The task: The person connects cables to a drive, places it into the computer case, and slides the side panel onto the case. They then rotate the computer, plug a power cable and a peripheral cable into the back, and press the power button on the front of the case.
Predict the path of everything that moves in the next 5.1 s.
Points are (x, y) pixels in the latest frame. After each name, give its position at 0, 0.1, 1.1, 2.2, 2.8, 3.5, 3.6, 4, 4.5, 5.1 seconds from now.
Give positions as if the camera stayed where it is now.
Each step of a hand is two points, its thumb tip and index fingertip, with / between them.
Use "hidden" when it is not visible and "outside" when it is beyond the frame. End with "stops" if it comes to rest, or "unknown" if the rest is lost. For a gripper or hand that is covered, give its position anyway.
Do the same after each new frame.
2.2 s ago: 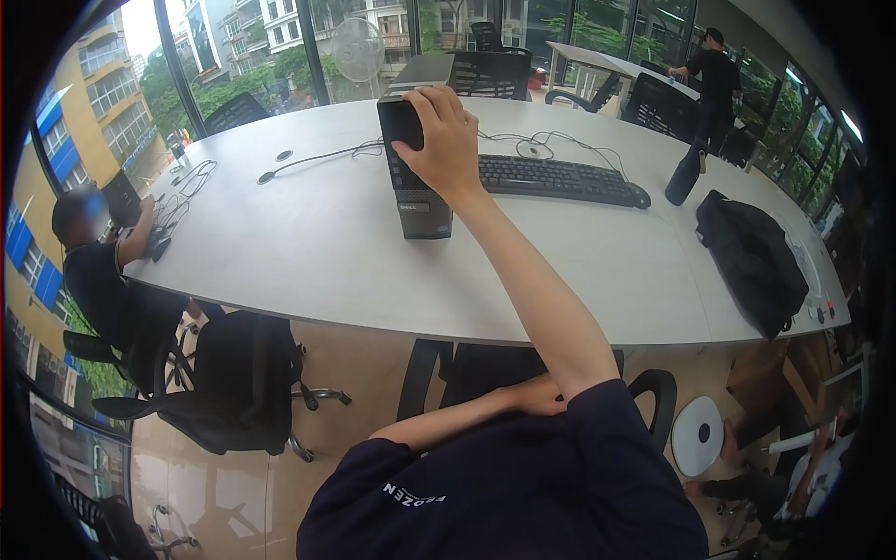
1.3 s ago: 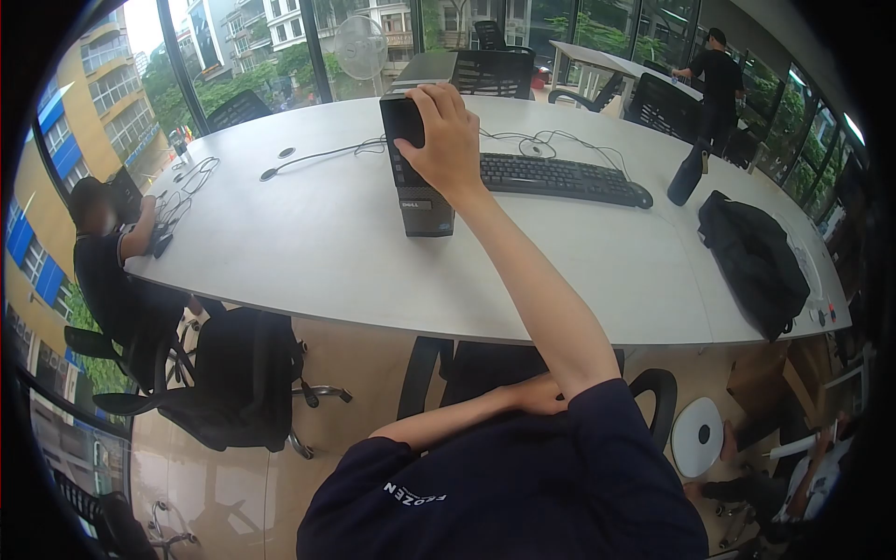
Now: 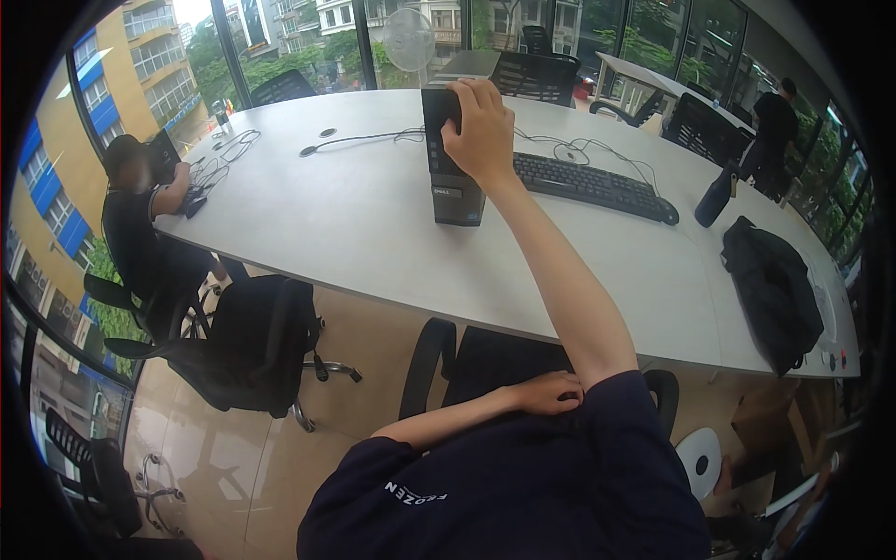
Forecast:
black desktop computer case: (456, 146) (456, 146) (456, 146) (456, 146) (456, 146) (456, 146) (456, 146) (457, 142) (459, 131) (491, 153)
right hand: (453, 121)/(453, 88) (453, 121)/(453, 87) (448, 109)/(452, 86) (434, 94)/(450, 85) (436, 102)/(451, 84) (436, 117)/(449, 88) (433, 120)/(450, 90) (414, 119)/(446, 89) (430, 120)/(449, 89) (508, 163)/(532, 118)

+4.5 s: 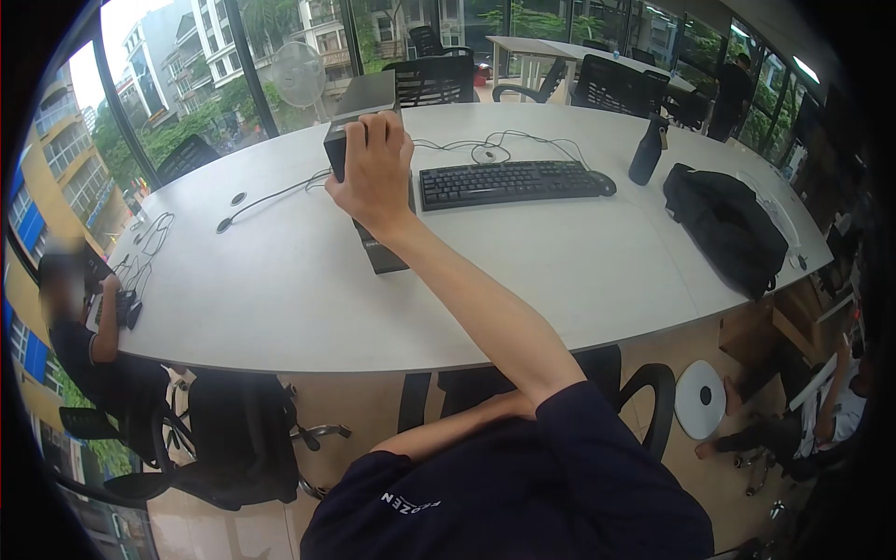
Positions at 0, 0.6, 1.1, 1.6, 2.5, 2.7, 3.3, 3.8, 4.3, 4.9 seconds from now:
black desktop computer case: (371, 171) (415, 192) (455, 208) (460, 200) (523, 204) stops
left hand: (567, 411)/(580, 393) (571, 406)/(574, 401) (571, 411)/(572, 406) (571, 406)/(572, 403) (572, 401)/(573, 397) (570, 399)/(570, 396) (569, 394)/(571, 389) (573, 405)/(574, 401) (570, 393)/(571, 390) (560, 368)/(557, 364)
right hand: (338, 171)/(351, 133) (438, 205)/(454, 150) (540, 207)/(555, 147) (522, 251)/(551, 191) (603, 240)/(597, 201) (602, 238)/(597, 200) (622, 331)/(627, 317) (615, 440)/(611, 438) (611, 457)/(608, 459) unknown

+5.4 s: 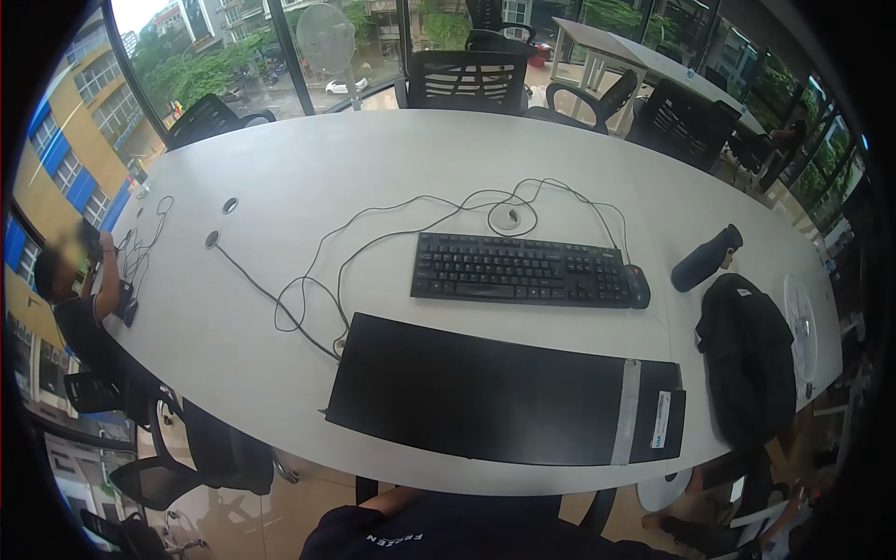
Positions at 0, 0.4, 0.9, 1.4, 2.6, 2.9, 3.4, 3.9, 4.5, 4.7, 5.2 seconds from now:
left hand: (492, 457)/(493, 449) (480, 456)/(482, 447) (471, 460)/(471, 451) (462, 466)/(462, 457) (392, 540)/(397, 531) (391, 547)/(395, 537) (388, 558)/(392, 548) outside/(381, 555) outside outside (375, 525)/(381, 514)

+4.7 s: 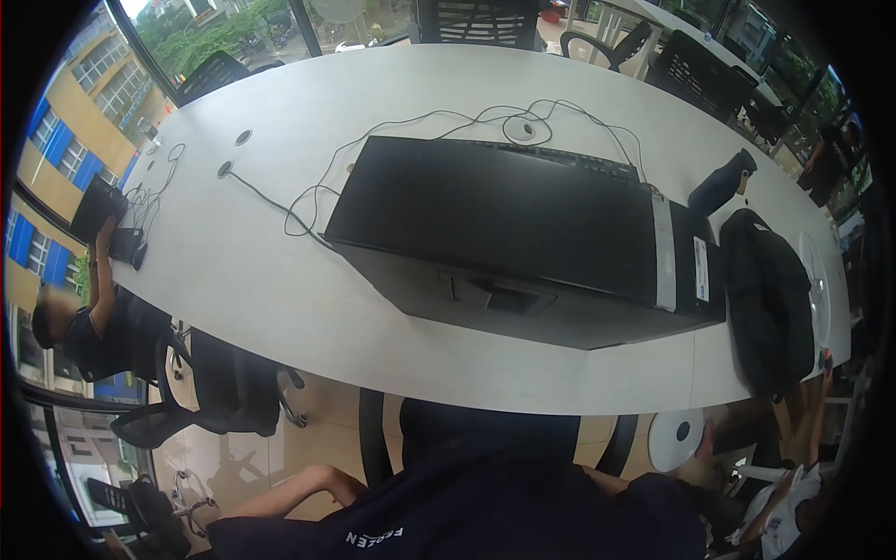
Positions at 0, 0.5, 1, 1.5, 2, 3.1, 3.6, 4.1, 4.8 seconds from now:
black desktop computer case: (515, 238) (515, 238) (525, 276) (526, 247) (527, 248) (529, 247) (532, 251) (530, 258) (530, 258)
thick black power cable: (283, 210) (283, 210) (283, 210) (283, 210) (283, 210) (283, 210) (297, 230) (292, 235) (283, 245)
left hand: (359, 520)/(367, 508) (377, 441)/(385, 430) (364, 266)/(381, 252) (376, 268)/(401, 231) (363, 262)/(399, 231) (387, 288)/(398, 277) (389, 296)/(395, 290) (390, 296)/(394, 292) (389, 293)/(388, 288)

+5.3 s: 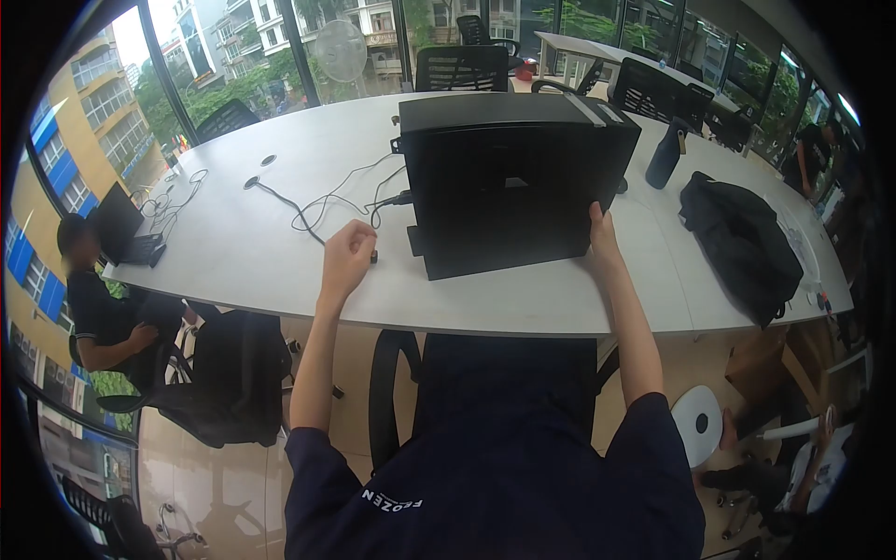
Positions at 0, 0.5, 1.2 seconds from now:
left hand: (372, 229)/(370, 238) (401, 185)/(418, 216) (377, 202)/(391, 222)

